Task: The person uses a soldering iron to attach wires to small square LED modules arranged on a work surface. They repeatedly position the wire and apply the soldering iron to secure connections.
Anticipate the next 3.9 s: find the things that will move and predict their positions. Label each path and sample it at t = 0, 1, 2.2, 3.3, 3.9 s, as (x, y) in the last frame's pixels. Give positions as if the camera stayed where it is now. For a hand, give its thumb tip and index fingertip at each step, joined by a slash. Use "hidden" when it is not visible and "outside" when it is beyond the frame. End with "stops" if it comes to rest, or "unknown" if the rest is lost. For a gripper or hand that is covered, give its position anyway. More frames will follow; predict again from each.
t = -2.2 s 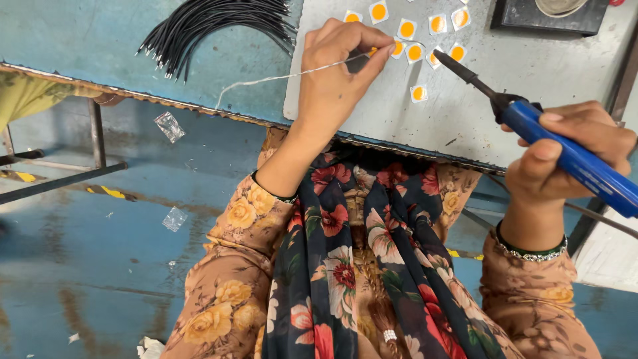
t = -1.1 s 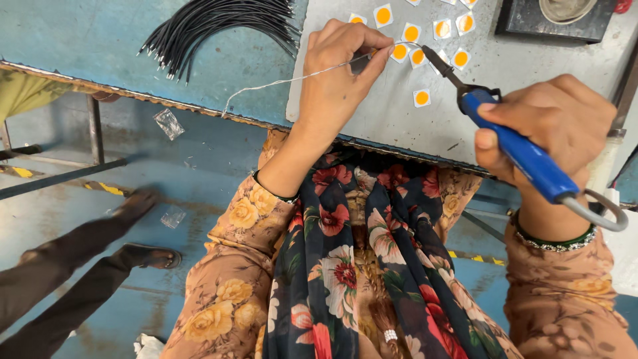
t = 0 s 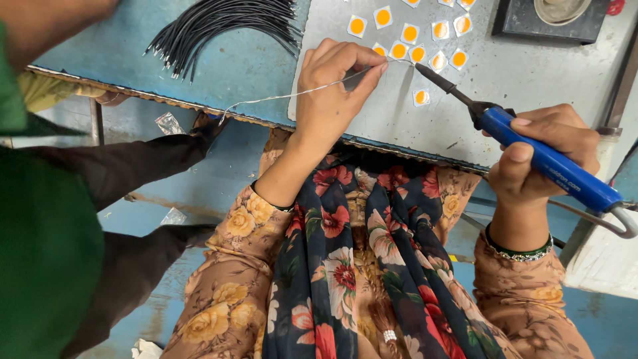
blue soldering iron: (518, 140) (479, 147) (520, 86) (548, 72) (511, 80)
thin silver solder wire: (311, 91) (311, 90) (299, 51) (299, 48) (303, 52)
left hand: (383, 67)/(378, 64) (384, 65)/(379, 63) (375, 25)/(367, 20) stops
right hand: (510, 148)/(543, 127) (459, 155)/(483, 139) (509, 90)/(535, 60) (560, 79)/(577, 53) (494, 85)/(520, 64)

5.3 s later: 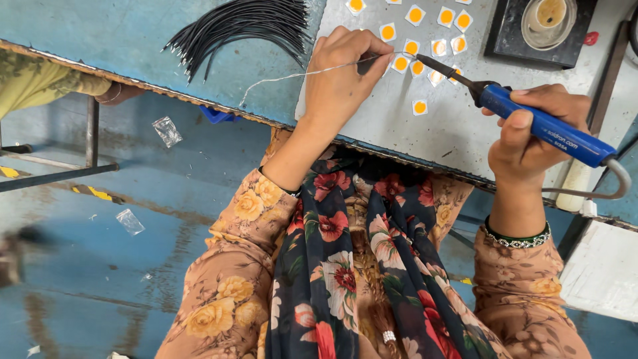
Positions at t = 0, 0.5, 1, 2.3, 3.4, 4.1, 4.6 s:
blue soldering iron: (516, 112) (491, 120) (533, 117) (507, 119) (493, 126) (502, 119) (496, 107)
thin silver solder wire: (321, 71) (324, 71) (312, 75) (320, 72) (307, 78) (305, 78) (297, 73)
left hand: (388, 57)/(384, 55) (388, 57)/(384, 53) (373, 59)/(369, 58) (387, 60)/(384, 59) (377, 67)/(370, 65) (376, 65)/(370, 65) (364, 58)/(361, 56)
right hand: (517, 115)/(533, 93) (481, 118)/(497, 110) (538, 128)/(553, 101) (494, 121)/(512, 103) (481, 136)/(506, 117) (503, 124)/(523, 107) (489, 112)/(505, 93)

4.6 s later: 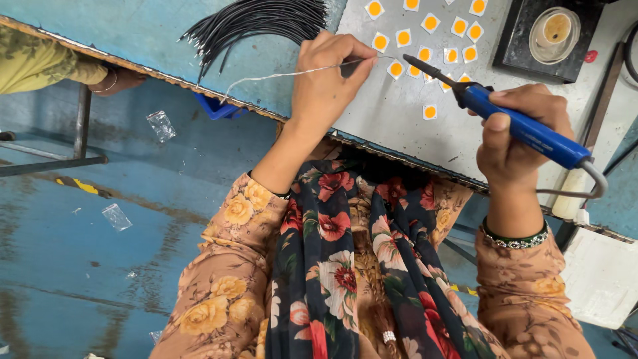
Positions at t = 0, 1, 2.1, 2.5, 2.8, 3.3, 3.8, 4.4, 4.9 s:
blue soldering iron: (498, 112) (485, 118) (482, 133) (476, 140) (510, 137) (494, 107) (485, 109) (555, 111) (537, 130)
thin silver solder wire: (305, 72) (308, 76) (310, 88) (306, 87) (304, 74) (306, 50) (307, 48) (318, 46) (353, 32)
left hand: (371, 60)/(369, 59) (376, 62)/(371, 59) (378, 79)/(372, 75) (377, 75)/(375, 69) (369, 59)/(374, 47) (371, 57)/(368, 51) (371, 57)/(368, 51) (384, 54)/(385, 45) (413, 66)/(409, 59)
right hand: (493, 116)/(507, 99) (469, 120)/(489, 110) (474, 139)/(495, 123) (466, 145)/(485, 135) (514, 149)/(535, 127) (495, 111)/(504, 93) (475, 111)/(490, 97) (583, 119)/(585, 104) (548, 133)/(549, 121)

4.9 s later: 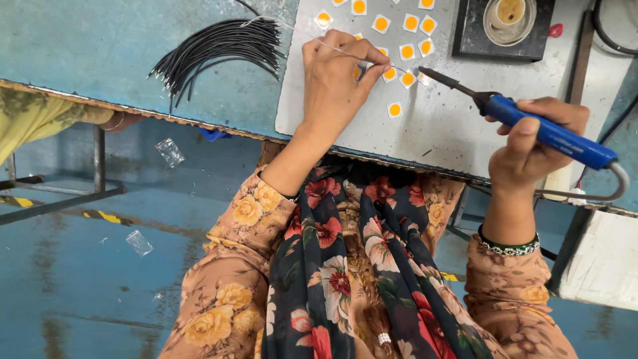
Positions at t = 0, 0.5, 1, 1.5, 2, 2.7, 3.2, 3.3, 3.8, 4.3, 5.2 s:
blue soldering iron: (518, 118) (508, 120) (482, 124) (512, 135) (501, 140) (491, 158) (524, 129) (519, 127) (512, 122) (493, 126) (511, 135)
thin silver solder wire: (324, 43) (328, 40) (330, 40) (328, 60) (331, 58) (331, 58) (358, 38) (359, 34) (360, 34) (363, 35) (356, 39)
left hand: (387, 68)/(381, 62) (389, 65)/(383, 61) (391, 64)/(384, 61) (387, 83)/(380, 82) (390, 83)/(382, 82) (391, 83)/(383, 81) (407, 64)/(402, 62) (410, 61)/(404, 59) (407, 61)/(402, 60) (409, 63)/(405, 61) (412, 76)/(408, 72)
right hand: (527, 121)/(532, 107) (515, 125)/(524, 108) (467, 118)/(484, 117) (521, 141)/(529, 127) (503, 144)/(514, 129) (483, 165)/(499, 153) (532, 139)/(542, 121) (526, 133)/(535, 119) (511, 127)/(525, 112) (479, 126)/(496, 120) (508, 141)/(522, 126)

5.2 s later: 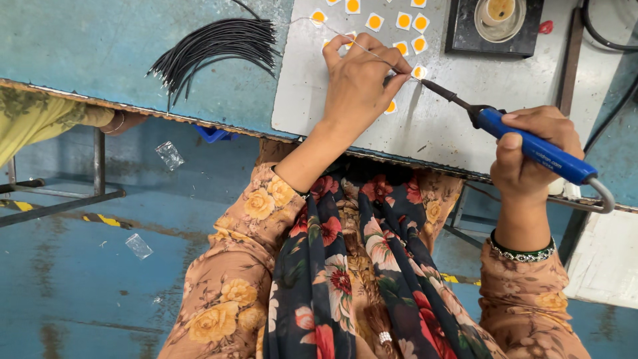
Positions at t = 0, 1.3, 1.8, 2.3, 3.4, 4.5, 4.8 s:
blue soldering iron: (506, 130) (524, 125) (528, 95) (521, 93) (525, 110) (505, 110) (529, 107)
thin silver solder wire: (351, 40) (333, 33) outside outside (370, 22) (381, 18) (375, 11)
left hand: (407, 74)/(403, 70) (400, 49)/(399, 47) (417, 26)/(416, 25) (419, 29)/(416, 27) (408, 52)/(405, 48) (413, 53)/(410, 50) (409, 40)/(408, 37)
right hand: (503, 135)/(518, 120) (521, 130)/(540, 118) (529, 99)/(538, 85) (522, 97)/(532, 83) (526, 115)/(538, 103) (495, 107)/(514, 99) (526, 108)/(543, 93)

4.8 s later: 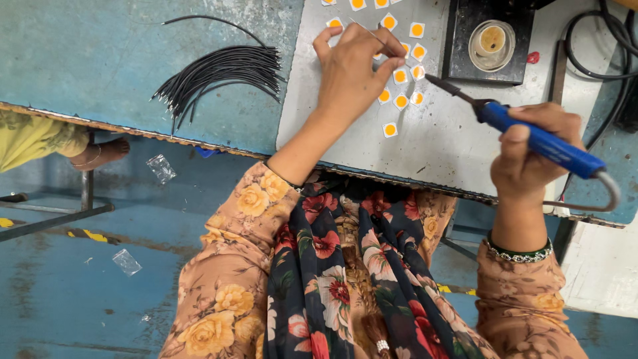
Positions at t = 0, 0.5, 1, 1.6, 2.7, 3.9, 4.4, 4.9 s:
blue soldering iron: (513, 124) (514, 118) (520, 112) (533, 119) (532, 122) (504, 126) (500, 128) (498, 126)
thin silver solder wire: (369, 33) (352, 16) outside hidden outside (352, 89) stops
left hand: (400, 60)/(399, 58) (383, 44)/(379, 28) outside/(352, 5) (308, 2)/outside outside (394, 69)/(386, 68) stops
right hand: (511, 125)/(526, 111) (519, 123)/(527, 111) (526, 117)/(534, 107) (540, 124)/(543, 115) (546, 123)/(545, 112) (513, 129)/(517, 121) (506, 130)/(512, 118) (499, 129)/(509, 116)

